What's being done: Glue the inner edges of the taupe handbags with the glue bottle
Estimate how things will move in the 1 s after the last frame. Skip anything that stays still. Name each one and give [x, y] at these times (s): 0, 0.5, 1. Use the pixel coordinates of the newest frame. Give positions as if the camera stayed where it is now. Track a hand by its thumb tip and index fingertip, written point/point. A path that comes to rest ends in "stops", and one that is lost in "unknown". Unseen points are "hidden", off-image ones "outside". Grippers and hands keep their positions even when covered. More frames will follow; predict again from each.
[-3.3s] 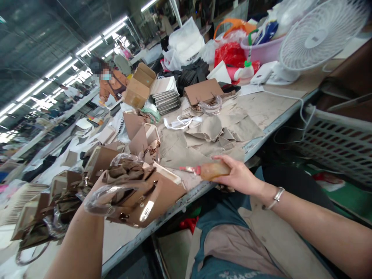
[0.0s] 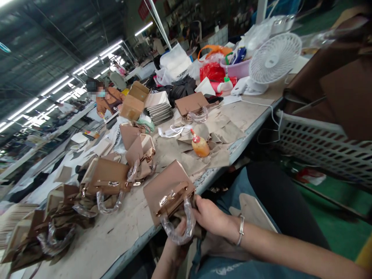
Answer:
right hand: [190, 209]/[190, 206] [197, 223]/[193, 220] [195, 242]/[191, 234]

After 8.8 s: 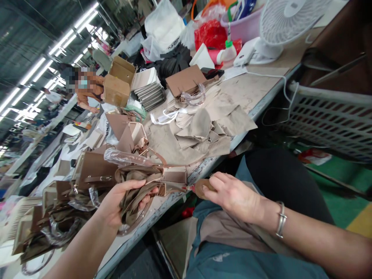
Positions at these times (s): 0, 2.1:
taupe handbag with wrapped handles: [150, 184] [152, 177]
amber glue bottle with red nozzle: [205, 189] [209, 183]
left hand: [146, 186]/[154, 187] [150, 177]/[158, 172]
right hand: [215, 195]/[208, 194] [218, 182]/[208, 180]

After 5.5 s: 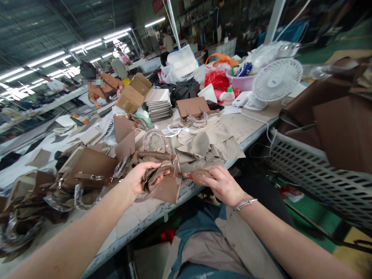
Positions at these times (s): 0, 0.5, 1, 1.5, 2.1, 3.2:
amber glue bottle with red nozzle: [202, 177] [201, 172] [202, 165] [202, 166] [202, 161] [201, 161]
right hand: [210, 181]/[201, 179] [210, 176]/[200, 173] [214, 170]/[203, 168] [213, 171]/[202, 168] [214, 167]/[204, 162] [213, 167]/[203, 160]

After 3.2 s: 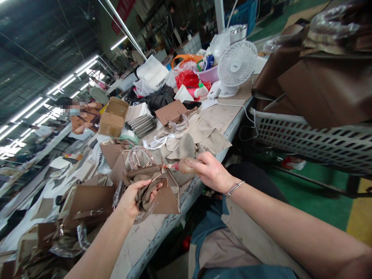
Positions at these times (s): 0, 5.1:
amber glue bottle with red nozzle: [187, 166] [210, 120]
right hand: [200, 168]/[188, 164] [208, 118]/[209, 118]

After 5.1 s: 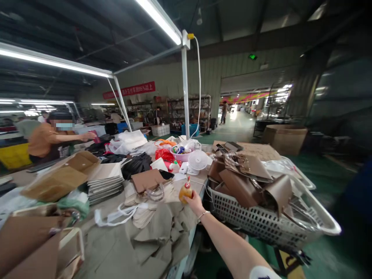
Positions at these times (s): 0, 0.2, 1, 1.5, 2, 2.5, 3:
taupe handbag with wrapped handles: [148, 181] [148, 181] [148, 181] [143, 188] [139, 228] outside outside

